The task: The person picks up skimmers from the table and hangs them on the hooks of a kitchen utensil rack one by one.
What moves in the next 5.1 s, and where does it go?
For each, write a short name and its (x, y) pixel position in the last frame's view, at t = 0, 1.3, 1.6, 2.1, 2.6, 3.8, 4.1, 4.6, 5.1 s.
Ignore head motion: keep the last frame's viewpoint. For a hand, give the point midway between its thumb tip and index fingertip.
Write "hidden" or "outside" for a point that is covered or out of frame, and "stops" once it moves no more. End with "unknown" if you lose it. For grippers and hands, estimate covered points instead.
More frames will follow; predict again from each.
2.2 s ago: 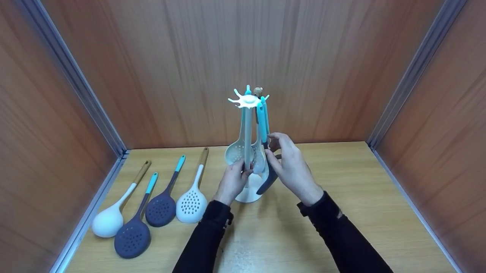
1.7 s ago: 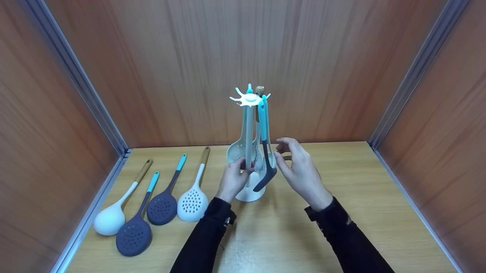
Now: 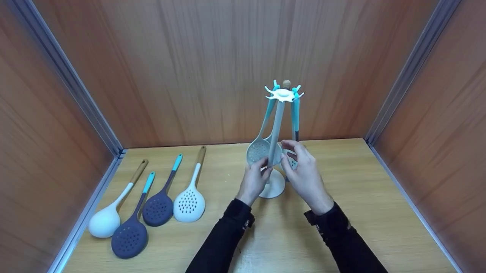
left hand: (269, 162) (240, 175) (235, 174) (229, 172) (214, 166) (194, 174) (193, 178) (195, 179) (197, 176)
right hand: (278, 149) (268, 146) (266, 149) (265, 155) stops

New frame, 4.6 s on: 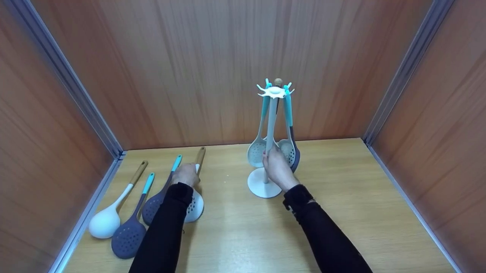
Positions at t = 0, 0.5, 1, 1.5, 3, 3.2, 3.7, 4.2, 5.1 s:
white skimmer with wooden handle: (193, 186) (193, 184) (196, 179) (199, 175) (210, 159) (211, 155) (211, 149) (212, 145) (216, 139)
left hand: (193, 178) (194, 176) (197, 171) (200, 167) (212, 150) (213, 148) (213, 142) (214, 137) (219, 130)

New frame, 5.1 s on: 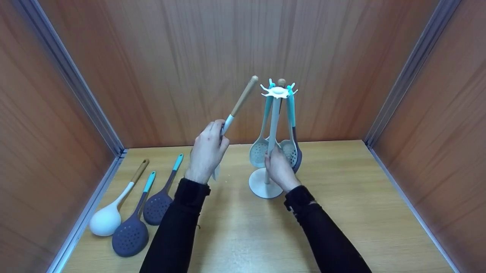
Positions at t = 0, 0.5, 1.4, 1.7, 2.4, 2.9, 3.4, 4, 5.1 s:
white skimmer with wooden handle: (219, 138) (223, 137) (229, 142) (232, 143) (243, 144) (244, 145) (247, 141) stops
left hand: (221, 130) (225, 130) (230, 135) (233, 136) (240, 139) (241, 140) (234, 145) (216, 154) (189, 166)

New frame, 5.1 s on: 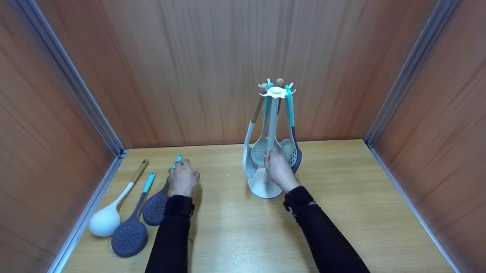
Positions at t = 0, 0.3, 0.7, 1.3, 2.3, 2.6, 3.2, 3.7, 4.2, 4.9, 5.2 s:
dark skimmer with turquoise handle: (165, 190) (165, 190) (165, 190) (166, 190) (177, 189) (180, 189) (183, 185) (186, 175) (191, 167) (198, 159) (201, 155)
left hand: (188, 167) (183, 169) (177, 173) (177, 175) (182, 177) (186, 179) (189, 180) (190, 172) (192, 165) (198, 155) (202, 152)

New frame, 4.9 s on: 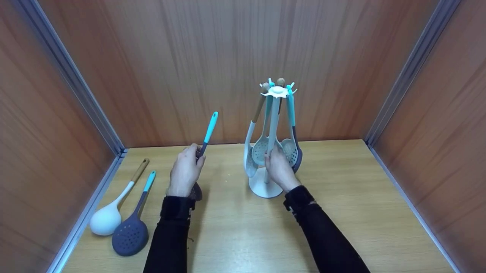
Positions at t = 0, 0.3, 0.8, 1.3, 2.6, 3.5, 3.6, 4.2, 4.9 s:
dark skimmer with turquoise handle: (199, 158) (202, 154) (208, 150) (211, 149) (223, 144) (235, 142) (236, 142) (242, 143) (244, 143)
left hand: (199, 154) (203, 151) (210, 147) (212, 146) (225, 140) (238, 139) (239, 139) (243, 139) (245, 140)

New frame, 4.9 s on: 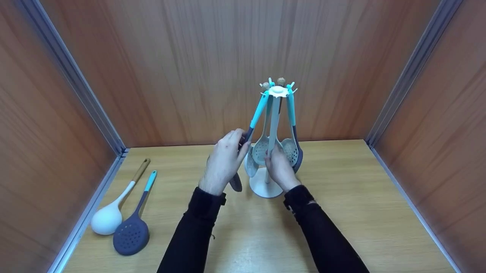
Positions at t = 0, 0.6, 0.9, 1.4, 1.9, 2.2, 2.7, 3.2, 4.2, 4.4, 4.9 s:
left hand: (245, 140) (246, 141) (246, 143) (245, 146) (245, 147) (242, 147) (230, 151) (210, 154) (170, 165) (165, 169) (154, 177)

